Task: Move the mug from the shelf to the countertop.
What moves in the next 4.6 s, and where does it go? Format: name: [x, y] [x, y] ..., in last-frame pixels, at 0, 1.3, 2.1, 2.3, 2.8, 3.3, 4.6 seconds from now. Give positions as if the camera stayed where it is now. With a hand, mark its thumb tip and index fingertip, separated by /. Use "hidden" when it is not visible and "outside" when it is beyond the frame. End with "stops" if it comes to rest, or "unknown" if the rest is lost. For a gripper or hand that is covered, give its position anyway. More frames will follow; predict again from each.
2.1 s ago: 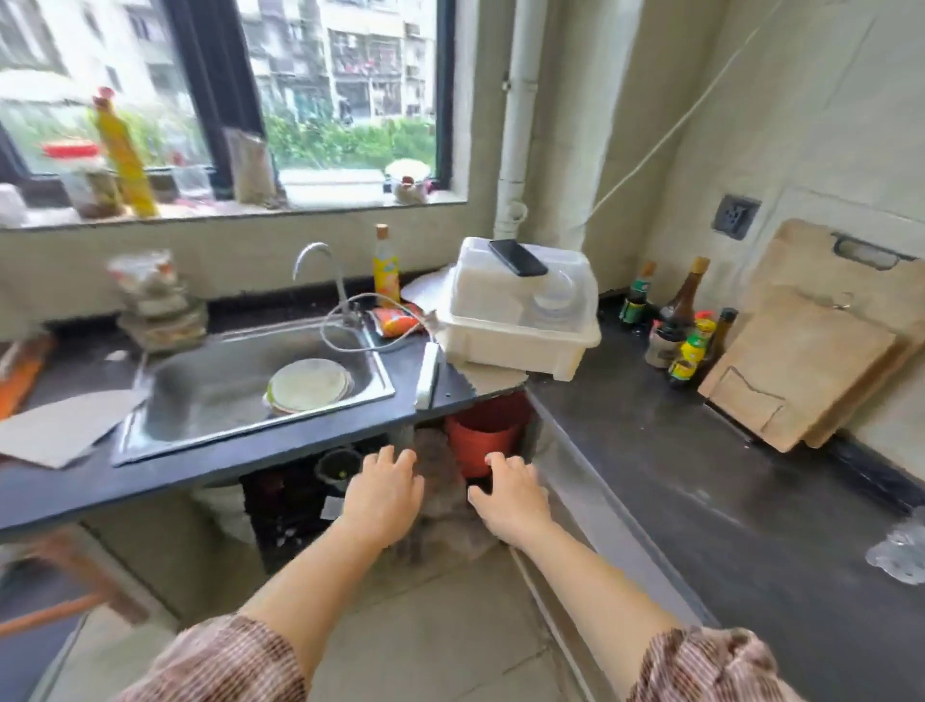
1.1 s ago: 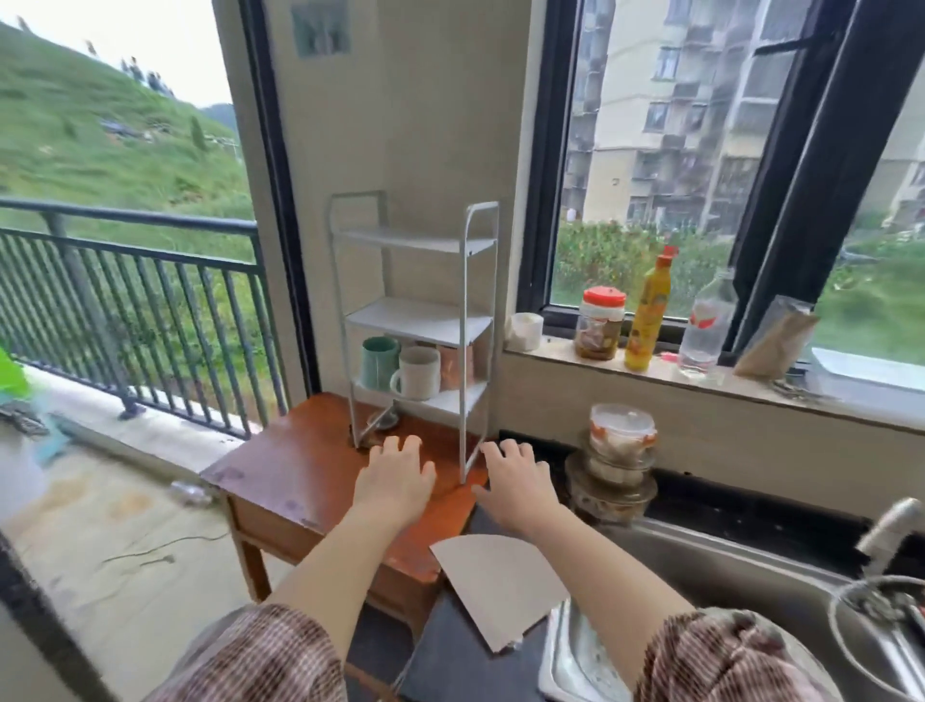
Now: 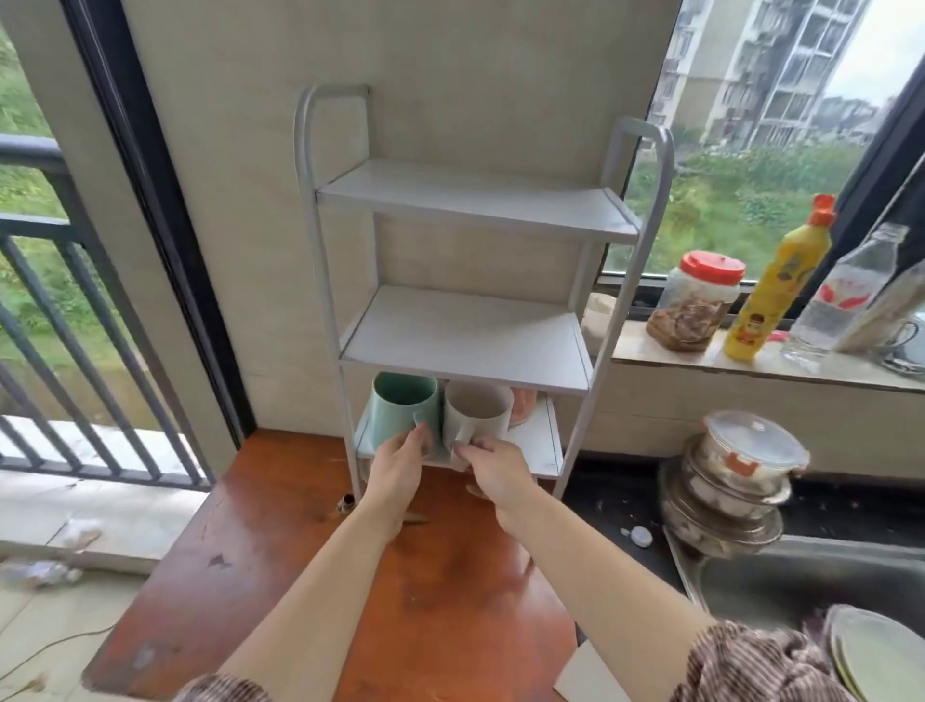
mint green mug: [405, 410] outside hidden hidden hidden hidden hidden
white mug with print: [477, 414] outside hidden hidden hidden hidden hidden
left hand: [420, 427]/[434, 443] [648, 631]/[641, 675] unknown
right hand: [457, 442]/[454, 442] [836, 697]/outside unknown

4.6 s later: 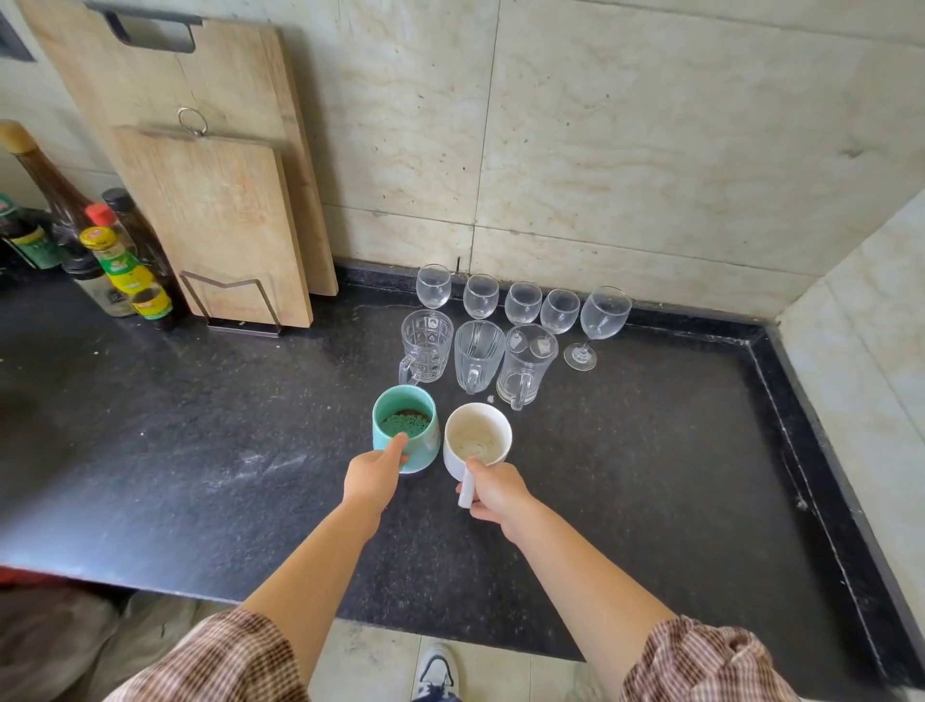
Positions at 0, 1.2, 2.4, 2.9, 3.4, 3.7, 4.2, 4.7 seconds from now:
left hand: [401, 433]/[409, 458] outside unknown
right hand: [472, 458]/[469, 471] outside unknown

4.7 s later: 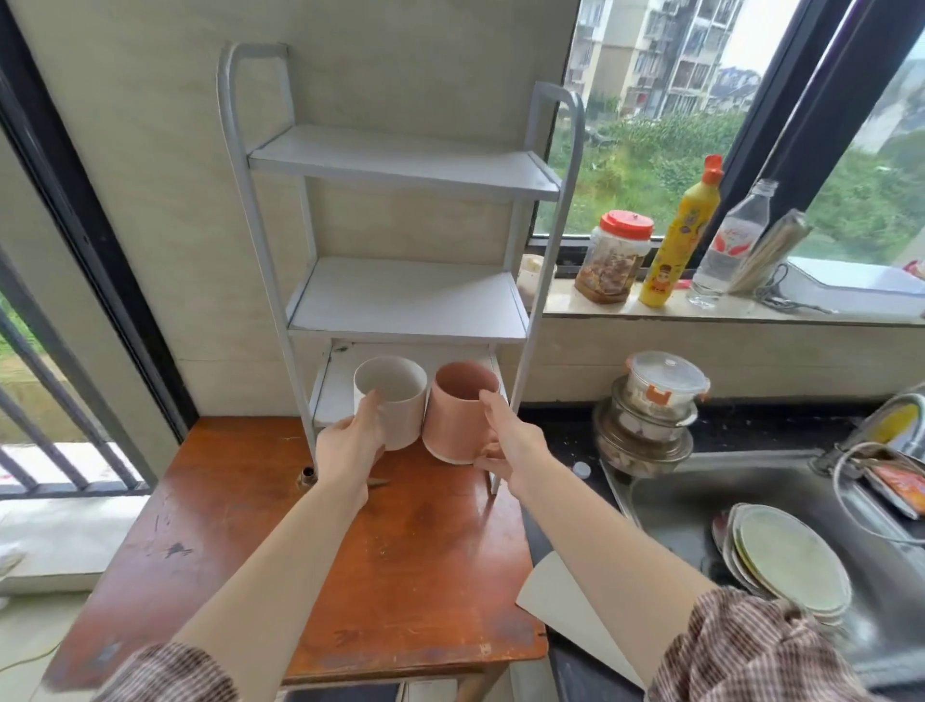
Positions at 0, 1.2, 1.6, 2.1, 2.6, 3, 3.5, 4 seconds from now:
white mug: [390, 401] outside outside hidden hidden hidden hidden hidden
salmon pink mug: [461, 412] outside hidden hidden hidden hidden hidden hidden
left hand: [376, 389]/[379, 423] outside outside unknown
right hand: [477, 394]/[482, 425] outside unknown

